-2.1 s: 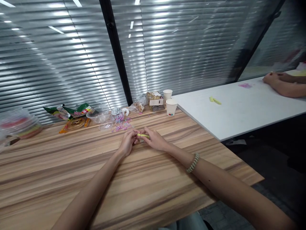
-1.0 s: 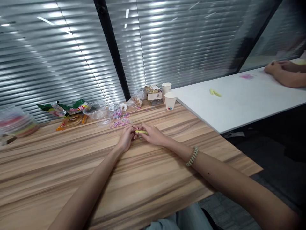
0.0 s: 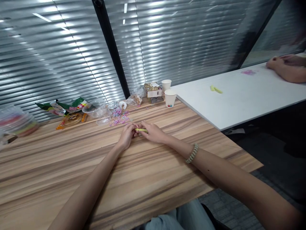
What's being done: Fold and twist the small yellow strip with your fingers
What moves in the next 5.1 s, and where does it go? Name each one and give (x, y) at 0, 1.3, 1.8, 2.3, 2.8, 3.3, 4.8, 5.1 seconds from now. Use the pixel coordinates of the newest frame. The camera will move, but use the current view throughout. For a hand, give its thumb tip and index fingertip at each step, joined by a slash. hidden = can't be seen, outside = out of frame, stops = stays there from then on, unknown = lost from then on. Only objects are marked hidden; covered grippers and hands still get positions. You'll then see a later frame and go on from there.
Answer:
small folded yellow strip: (141, 130) (141, 130) (141, 130) (141, 130) (141, 127) (141, 125) (142, 120) (139, 123)
right hand: (140, 132)/(138, 129) (140, 132)/(138, 128) (139, 132)/(138, 129) (139, 133)/(137, 129) (140, 128)/(140, 129) (140, 127)/(141, 129) (142, 121)/(143, 123) (140, 125)/(140, 125)

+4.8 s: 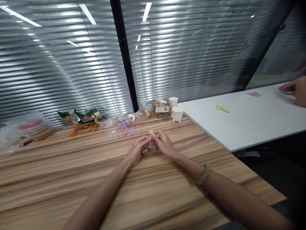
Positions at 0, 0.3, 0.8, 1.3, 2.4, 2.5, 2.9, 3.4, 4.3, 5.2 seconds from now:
small folded yellow strip: (152, 134) (149, 136) (147, 140) (153, 141) (153, 139) (152, 139) (152, 142) (152, 143) (152, 143) (149, 141)
left hand: (151, 139)/(150, 143) (147, 138)/(146, 142) (146, 137)/(145, 139) (149, 138)/(148, 139) (150, 139)/(151, 137) (149, 138)/(150, 137) (148, 138)/(149, 139) (148, 138)/(149, 141) (148, 139)/(149, 142) (151, 142)/(151, 141)
right hand: (152, 135)/(152, 136) (150, 138)/(149, 139) (150, 142)/(146, 140) (152, 142)/(150, 139) (151, 140)/(150, 140) (151, 141)/(150, 140) (151, 144)/(148, 140) (151, 145)/(146, 139) (150, 146)/(146, 140) (151, 142)/(148, 142)

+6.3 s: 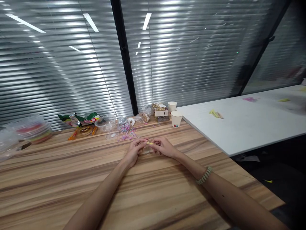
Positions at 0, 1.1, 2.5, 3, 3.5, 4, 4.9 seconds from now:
small folded yellow strip: (151, 144) (151, 144) (143, 135) (145, 138) (141, 139) (143, 140) (145, 142)
left hand: (147, 143)/(148, 142) (145, 142)/(145, 139) (141, 140)/(138, 139) (143, 142)/(139, 142) (145, 142)/(146, 143) (147, 143)/(147, 143) (150, 144)/(151, 144)
right hand: (150, 145)/(150, 149) (150, 143)/(151, 149) (149, 155)/(148, 157) (149, 143)/(150, 145) (149, 143)/(151, 144) (148, 147)/(149, 151) (148, 150)/(147, 151)

